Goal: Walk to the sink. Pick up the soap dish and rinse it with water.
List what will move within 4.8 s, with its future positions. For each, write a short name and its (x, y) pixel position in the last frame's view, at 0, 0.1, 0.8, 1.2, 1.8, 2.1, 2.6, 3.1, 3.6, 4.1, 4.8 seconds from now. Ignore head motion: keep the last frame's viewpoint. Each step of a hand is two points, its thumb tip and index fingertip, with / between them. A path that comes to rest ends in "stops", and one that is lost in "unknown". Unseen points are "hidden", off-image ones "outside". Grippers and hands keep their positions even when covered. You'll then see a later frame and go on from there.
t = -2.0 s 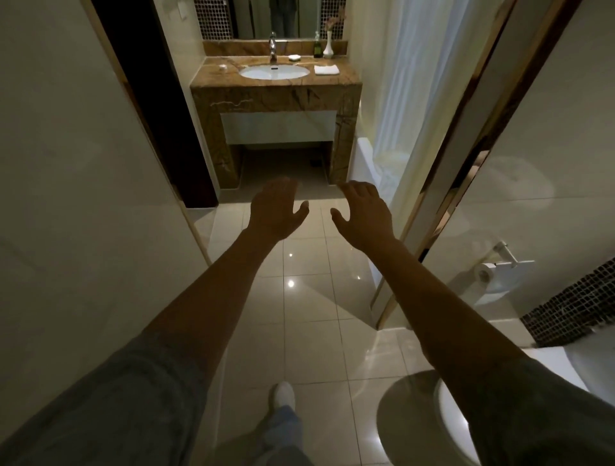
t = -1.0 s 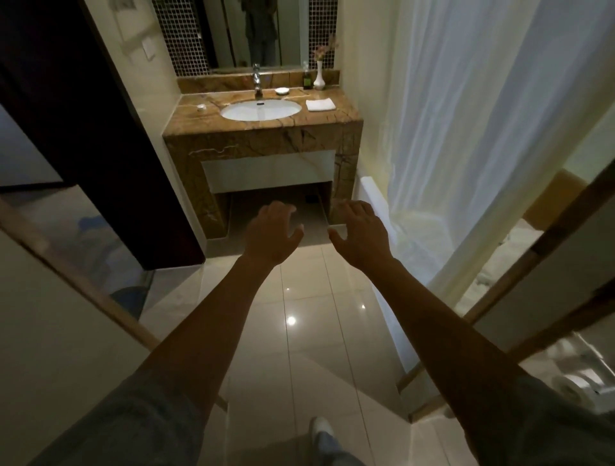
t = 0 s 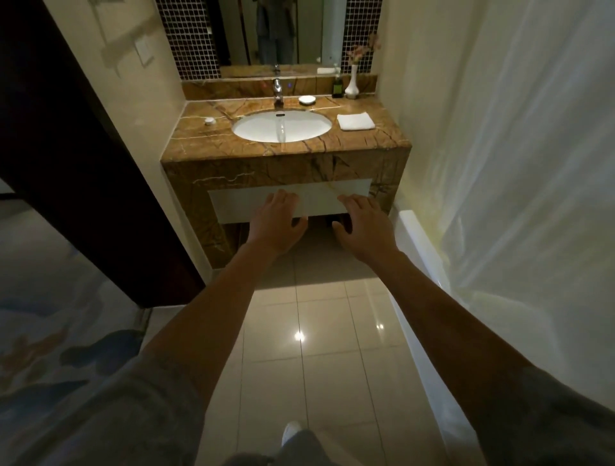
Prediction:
left hand: (304, 216)/(296, 198) (299, 202)/(291, 183) (299, 139)/(292, 129) (298, 124)/(291, 115) (286, 99)/(282, 94) (286, 96)/(284, 91) (294, 86)/(290, 83) (300, 89)/(296, 85) (297, 95)/(296, 96) (299, 100)/(297, 104) (291, 104)/(290, 104)
right hand: (335, 221)/(343, 195) (326, 205)/(335, 182) (319, 143)/(325, 127) (318, 123)/(322, 110) (303, 102)/(307, 93) (304, 99)/(308, 90) (309, 86)/(311, 78) (314, 89)/(314, 83) (314, 94)/(315, 90) (313, 101)/(313, 102) (306, 108)/(309, 104)

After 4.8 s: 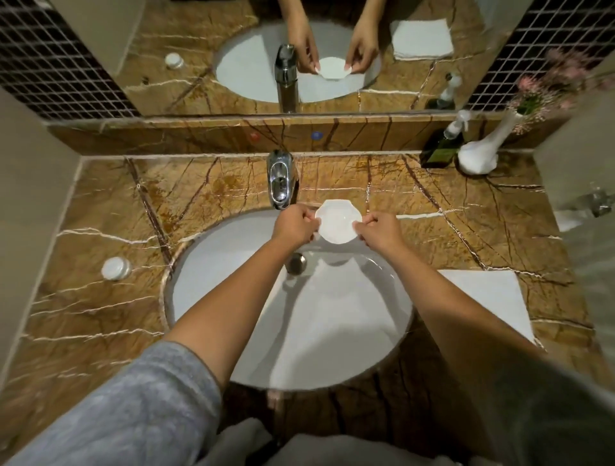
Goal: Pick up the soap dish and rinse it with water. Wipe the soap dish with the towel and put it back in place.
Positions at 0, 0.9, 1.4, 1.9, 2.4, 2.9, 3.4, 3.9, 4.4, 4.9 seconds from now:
white soap dish: (337, 221) (309, 277) (331, 270) (382, 271) (386, 271) (396, 270) (400, 272) (382, 277) (373, 279) (369, 277)
small white towel: (490, 300) (490, 300) (490, 300) (490, 300) (487, 300) (495, 294) (492, 288) (396, 267) (391, 299) (382, 291)
left hand: (317, 220)/(314, 223) (289, 277)/(285, 276) (307, 266)/(317, 268) (358, 268)/(365, 267) (363, 268)/(369, 269) (373, 268)/(379, 267) (378, 269)/(384, 265) (373, 270)/(386, 266) (353, 277)/(363, 276) (349, 275)/(358, 269)
right hand: (355, 225)/(363, 230) (331, 272)/(336, 276) (351, 266)/(357, 272) (441, 307)/(453, 299) (457, 325)/(466, 317) (521, 324)/(541, 296) (486, 303)/(503, 281) (400, 289)/(404, 258) (404, 320)/(397, 296) (374, 312)/(381, 290)

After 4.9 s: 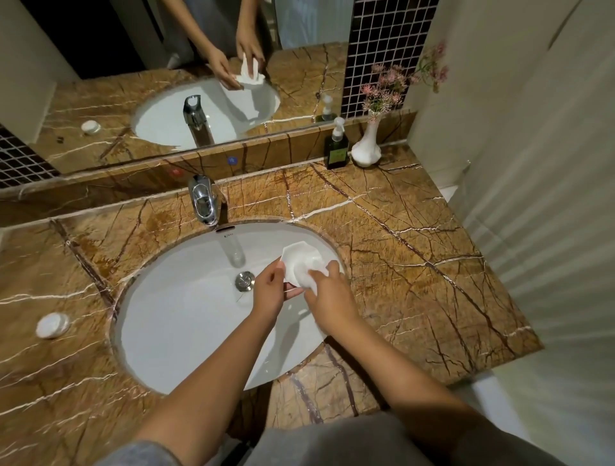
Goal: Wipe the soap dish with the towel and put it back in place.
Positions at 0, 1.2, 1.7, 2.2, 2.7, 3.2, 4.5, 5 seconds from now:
white soap dish: (299, 262) (290, 264) (294, 270) (286, 277) (285, 280) (283, 273) (291, 253) (275, 202)
small white towel: (314, 272) (325, 277) (309, 257) (291, 279) (308, 273) (310, 290) (417, 260) (417, 260)
left hand: (281, 264)/(289, 259) (270, 267)/(277, 265) (279, 267)/(289, 263) (277, 279)/(289, 274) (266, 280)/(275, 277) (265, 278)/(269, 273) (271, 255)/(277, 253) (259, 211)/(260, 209)
right hand: (307, 287)/(311, 270) (324, 265)/(320, 252) (309, 270)/(307, 248) (291, 296)/(285, 274) (309, 283)/(306, 266) (311, 298)/(307, 279) (308, 249)/(310, 257) (290, 197)/(289, 204)

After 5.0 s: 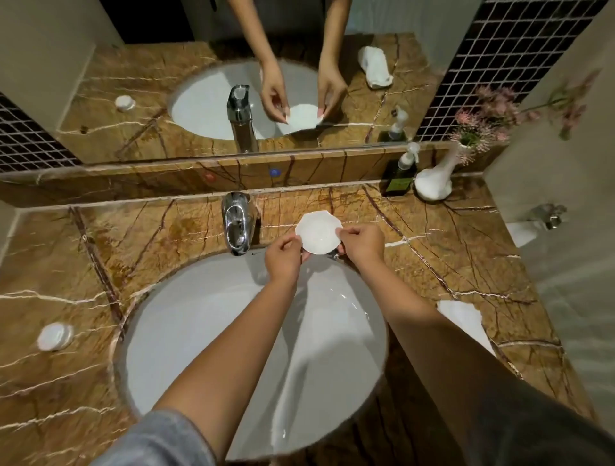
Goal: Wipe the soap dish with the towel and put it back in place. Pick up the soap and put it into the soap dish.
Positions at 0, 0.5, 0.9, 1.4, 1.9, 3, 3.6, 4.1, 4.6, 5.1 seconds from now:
white soap dish: (318, 233) (310, 212) stops
small round white soap: (55, 336) (55, 336) (55, 336) (55, 336) (55, 336) (75, 336) (281, 291) (322, 221) (308, 211) (310, 212)
left hand: (298, 241)/(298, 237) (290, 223)/(289, 214) (285, 235)/(285, 225) (190, 312)/(200, 301) (46, 369)/(62, 355) (4, 384)/(22, 375) (209, 305)/(223, 299) (263, 281)/(272, 276) (279, 277)/(284, 270) (285, 282)/(288, 277)
right hand: (337, 230)/(334, 237) (327, 213)/(324, 222) (334, 209)/(331, 218) (257, 281)/(256, 274) (88, 340)/(97, 323) (66, 348)/(72, 321) (271, 301)/(285, 283) (314, 227)/(325, 212) (304, 218)/(310, 201) (302, 236)/(309, 226)

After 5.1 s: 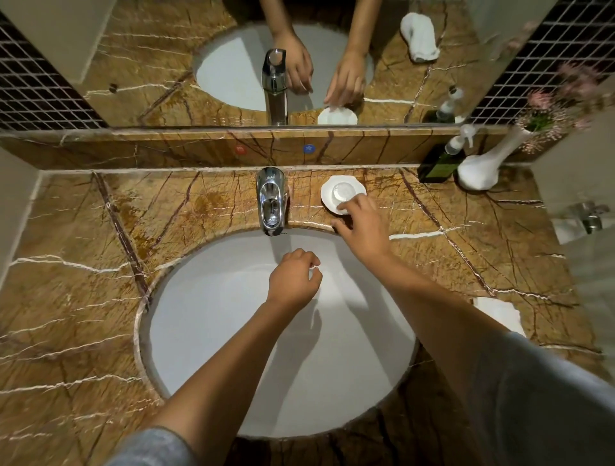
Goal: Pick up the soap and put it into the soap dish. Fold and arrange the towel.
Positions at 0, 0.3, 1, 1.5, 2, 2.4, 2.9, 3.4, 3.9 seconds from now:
small white towel: (501, 315) (501, 315) (501, 315) (490, 324) (478, 354) (479, 327) (478, 351) (482, 342) (490, 329)
left hand: (314, 266)/(317, 260) (315, 265)/(318, 257) (330, 270)/(332, 263) (450, 321)/(456, 313) (501, 339)/(521, 325) (463, 319)/(465, 300) (473, 351)/(490, 326) (459, 360)/(468, 342) (469, 327)/(481, 315)
right hand: (334, 220)/(342, 209) (340, 216)/(341, 209) (374, 246)/(373, 236) (504, 332)/(528, 330) (501, 352)/(504, 339) (515, 336)/(540, 313) (498, 373)/(516, 355) (484, 392)/(492, 377) (553, 355)/(551, 332)

